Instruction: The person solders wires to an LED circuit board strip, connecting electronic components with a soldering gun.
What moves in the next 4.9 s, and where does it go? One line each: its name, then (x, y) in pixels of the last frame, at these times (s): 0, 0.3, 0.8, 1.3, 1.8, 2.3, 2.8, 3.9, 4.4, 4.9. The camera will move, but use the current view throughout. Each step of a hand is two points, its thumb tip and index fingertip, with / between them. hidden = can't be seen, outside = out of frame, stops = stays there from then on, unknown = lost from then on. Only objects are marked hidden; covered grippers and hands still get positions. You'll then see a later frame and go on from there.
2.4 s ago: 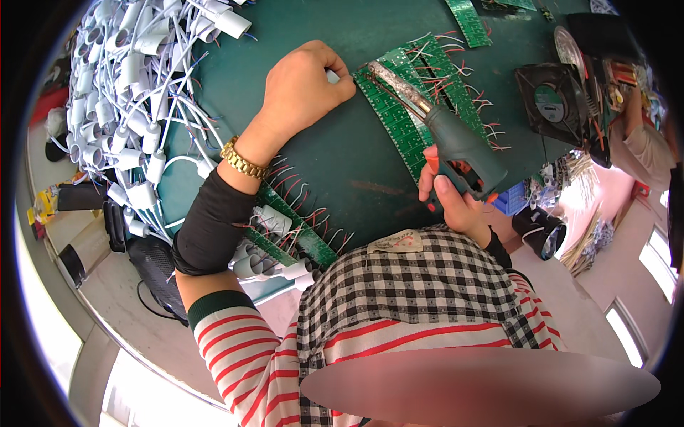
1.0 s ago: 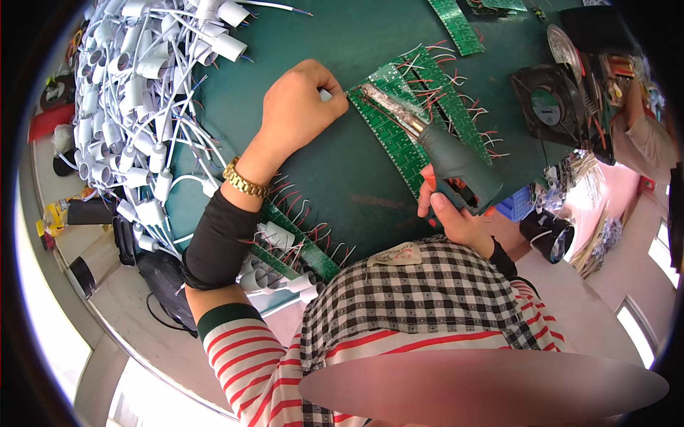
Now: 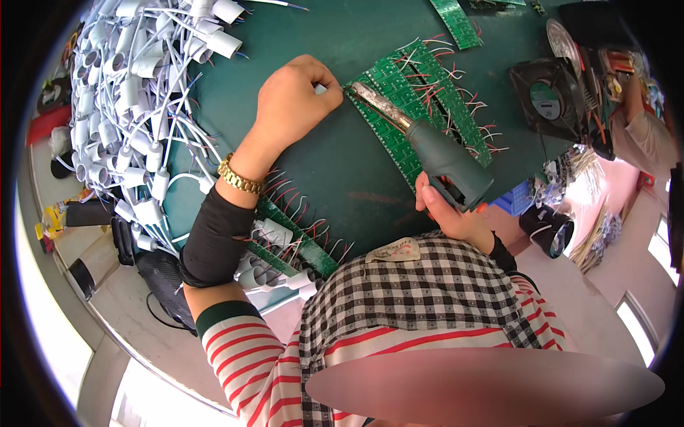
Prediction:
dark green soldering gun: (442, 158) (462, 160) (466, 159) (466, 147) (454, 152) (450, 151) (471, 147) (484, 144) (517, 146) (543, 148)
left hand: (335, 91)/(331, 90) (335, 90)/(331, 89) (335, 95)/(330, 93) (334, 94)/(329, 92) (336, 96)/(332, 94) (335, 95)/(331, 95) (332, 93)/(327, 93) (334, 93)/(329, 93) (334, 90)/(324, 91) (325, 84)/(314, 83)
right hand: (420, 192)/(420, 192) (428, 195)/(423, 175) (435, 196)/(430, 156) (439, 192)/(432, 152) (432, 191)/(424, 162) (431, 191)/(423, 165) (452, 185)/(437, 160) (466, 182)/(451, 154) (493, 180)/(483, 148) (520, 168)/(510, 138)

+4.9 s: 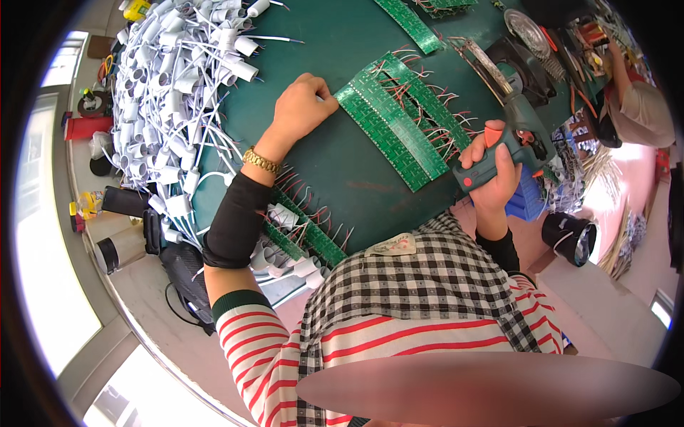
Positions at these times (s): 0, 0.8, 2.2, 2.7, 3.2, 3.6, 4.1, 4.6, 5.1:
dark green soldering gun: (522, 123) (452, 127) (444, 122) (461, 128) (504, 110) (507, 101) (501, 105) (500, 108) (512, 108)
white lamp socket with cord: (320, 98) (317, 99) (317, 99) (317, 100) (317, 100) (316, 99) (314, 101) (315, 112) (313, 110)
white lamp socket with cord: (245, 70) (245, 70) (245, 70) (245, 70) (245, 70) (245, 70) (245, 70) (245, 70) (223, 54)
left hand: (329, 99)/(321, 100) (327, 100)/(323, 101) (326, 103)/(322, 102) (327, 104)/(324, 103) (328, 103)/(323, 103) (327, 103)/(323, 103) (325, 104)/(321, 102) (319, 98)/(314, 99) (228, 67)/(219, 48)
right hand: (502, 147)/(490, 122) (435, 157)/(423, 136) (425, 152)/(415, 134) (439, 160)/(428, 137) (484, 134)/(477, 111) (488, 133)/(478, 104) (483, 138)/(472, 108) (478, 139)/(472, 110) (487, 132)/(483, 106)

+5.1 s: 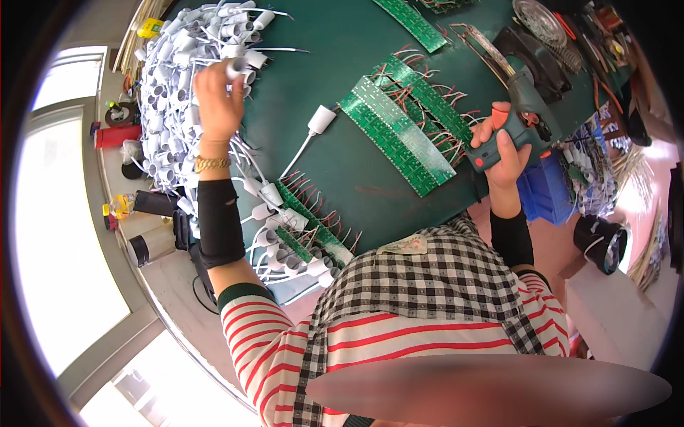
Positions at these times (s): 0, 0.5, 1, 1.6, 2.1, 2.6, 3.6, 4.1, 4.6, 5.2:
dark green soldering gun: (527, 105) (532, 105) (527, 112) (526, 119) (435, 134) (433, 135) (473, 119) (485, 115) stops
white lamp socket with cord: (236, 68) (336, 178) (331, 186) (325, 196) stops
left hand: (244, 79)/(232, 62) (345, 168)/(343, 176) (341, 158)/(344, 139) (340, 117)/(338, 110) stops
right hand: (501, 132)/(497, 103) (507, 137)/(503, 106) (501, 143)/(498, 111) (503, 160)/(496, 120) (421, 179)/(411, 149) (420, 182)/(409, 152) (455, 163)/(445, 132) (462, 158)/(457, 126) unknown

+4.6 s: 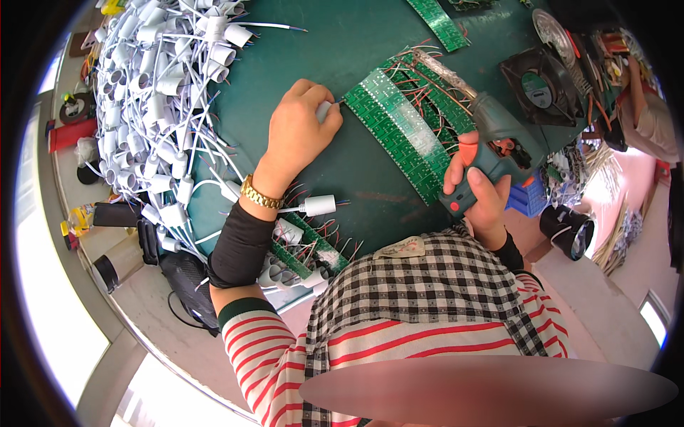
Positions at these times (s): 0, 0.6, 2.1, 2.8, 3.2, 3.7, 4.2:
dark green soldering gun: (502, 128) (504, 127) (496, 133) (470, 145) (451, 159) (443, 162) (460, 160)
white lamp socket with cord: (320, 205) (320, 205) (344, 140) (329, 123) (325, 118) stops
left hand: (333, 108)/(328, 104) (330, 112)/(328, 93) (346, 142)/(352, 128) (337, 117)/(337, 110) stops

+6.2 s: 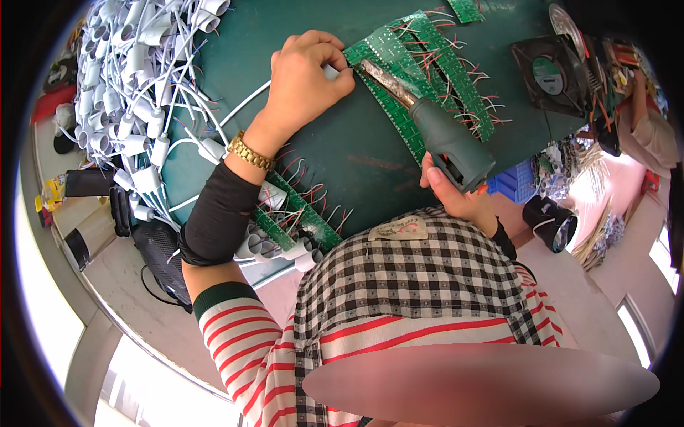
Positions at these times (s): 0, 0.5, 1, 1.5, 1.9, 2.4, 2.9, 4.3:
dark green soldering gun: (445, 138) (470, 136) (482, 130) (490, 133) (487, 133) (495, 134) (500, 131) (493, 133)
white lamp socket with cord: outside outside outside outside outside outside (309, 24) (275, 18)
left hand: (341, 70)/(336, 68) (340, 71)/(335, 69) (340, 71)/(337, 70) (332, 84)/(334, 55) (256, 80)/(279, 39) outside (201, 25)/(183, 4) (290, 22)/(295, 18)
right hand: (430, 170)/(428, 161) (443, 169)/(436, 138) (454, 164)/(448, 130) (464, 165)/(454, 133) (467, 167)/(457, 133) (470, 164)/(467, 133) (481, 161)/(472, 126) (469, 166)/(461, 134)

